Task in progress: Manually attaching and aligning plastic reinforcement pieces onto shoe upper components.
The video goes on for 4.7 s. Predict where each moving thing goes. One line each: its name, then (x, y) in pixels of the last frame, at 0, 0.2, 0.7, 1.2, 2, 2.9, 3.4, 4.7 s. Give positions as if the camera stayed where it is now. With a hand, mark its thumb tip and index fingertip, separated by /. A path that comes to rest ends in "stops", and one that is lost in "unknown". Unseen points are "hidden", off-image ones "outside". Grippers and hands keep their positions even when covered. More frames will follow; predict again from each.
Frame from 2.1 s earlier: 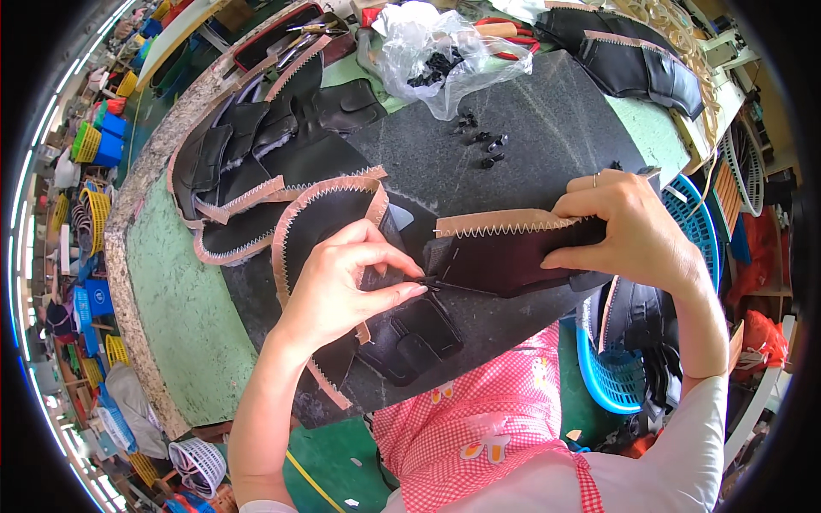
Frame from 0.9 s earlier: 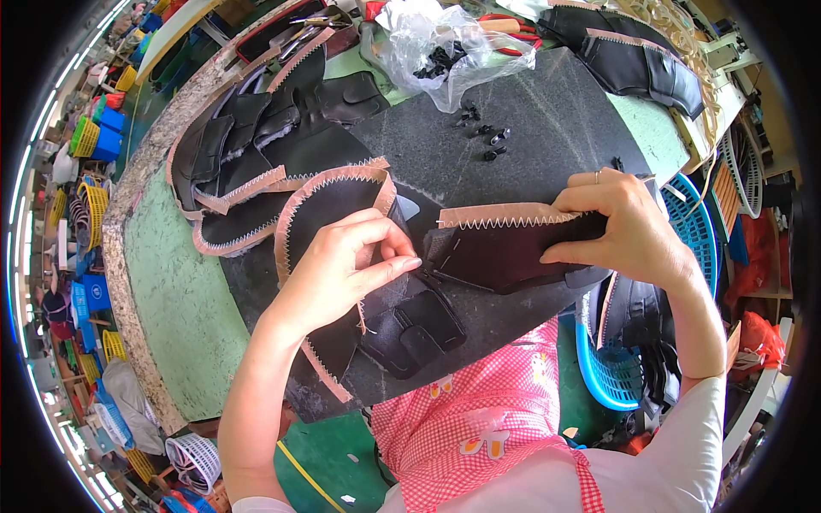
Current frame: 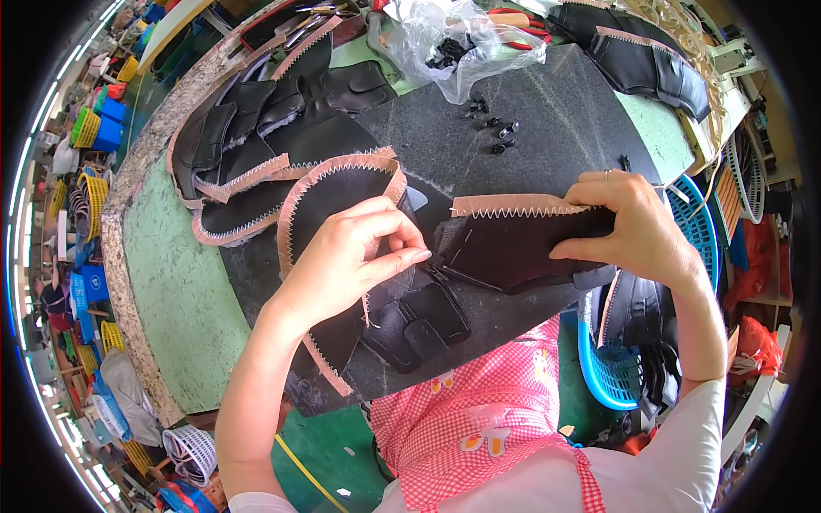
small black zipper slider: (432, 262) (434, 260) (433, 261) (436, 261) (436, 260) (436, 263) (441, 273) (448, 296)
left hand: (420, 260)/(416, 252) (418, 259)/(419, 250) (414, 266)/(424, 249) (421, 273)/(424, 252) (417, 264)/(420, 251) (410, 251)/(422, 241) (417, 251)/(423, 237) (418, 247)/(413, 235)
right hand: (562, 250)/(574, 213) (564, 254)/(575, 212) (564, 253)/(575, 211) (565, 252)/(577, 211) (565, 253)/(578, 212) (459, 283)/(461, 270) (457, 281)/(457, 268) (462, 299)/(460, 287)

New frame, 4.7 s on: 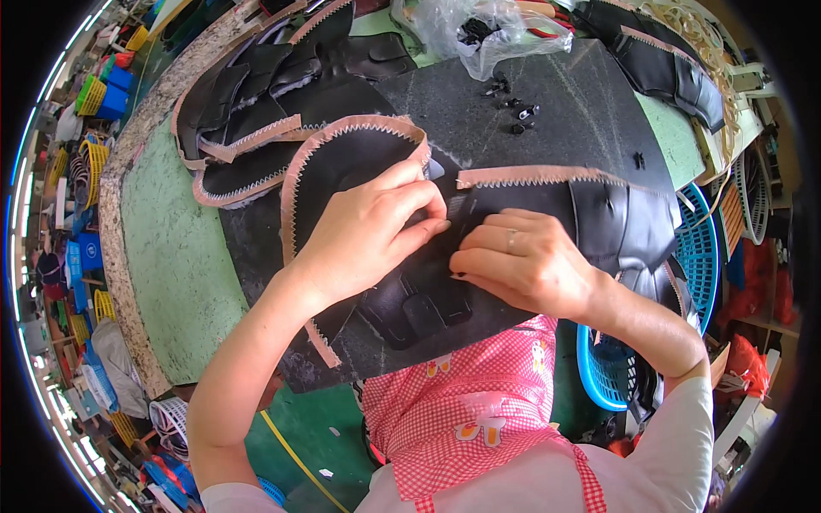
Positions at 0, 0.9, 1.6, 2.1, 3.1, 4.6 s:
curved black shoe upper with tan trim: (372, 244) (389, 243) (525, 280) (655, 314) stops
black shoe side panel with straight tan trim: (562, 223) (553, 263) (643, 320) hidden hidden hidden
curved black shoe upper with tan trim: (263, 90) (263, 90) (263, 90) (290, 88) (304, 138) (372, 232)
small black zipper slider: (455, 274) (473, 297) hidden hidden hidden hidden
small black zipper slider: hidden hidden hidden hidden (544, 133) (428, 239)
left hand: (428, 222)/(424, 209) (434, 228)/(423, 214) (307, 136)/(300, 66) (275, 100)/(255, 73) (321, 192)/(341, 158) (397, 209)/(398, 190)
right hand: (469, 279)/(469, 265) (544, 259)/(562, 202) (640, 324)/(642, 282) (664, 234)/(663, 226) (553, 140)/(550, 126) (440, 247)/(447, 231)

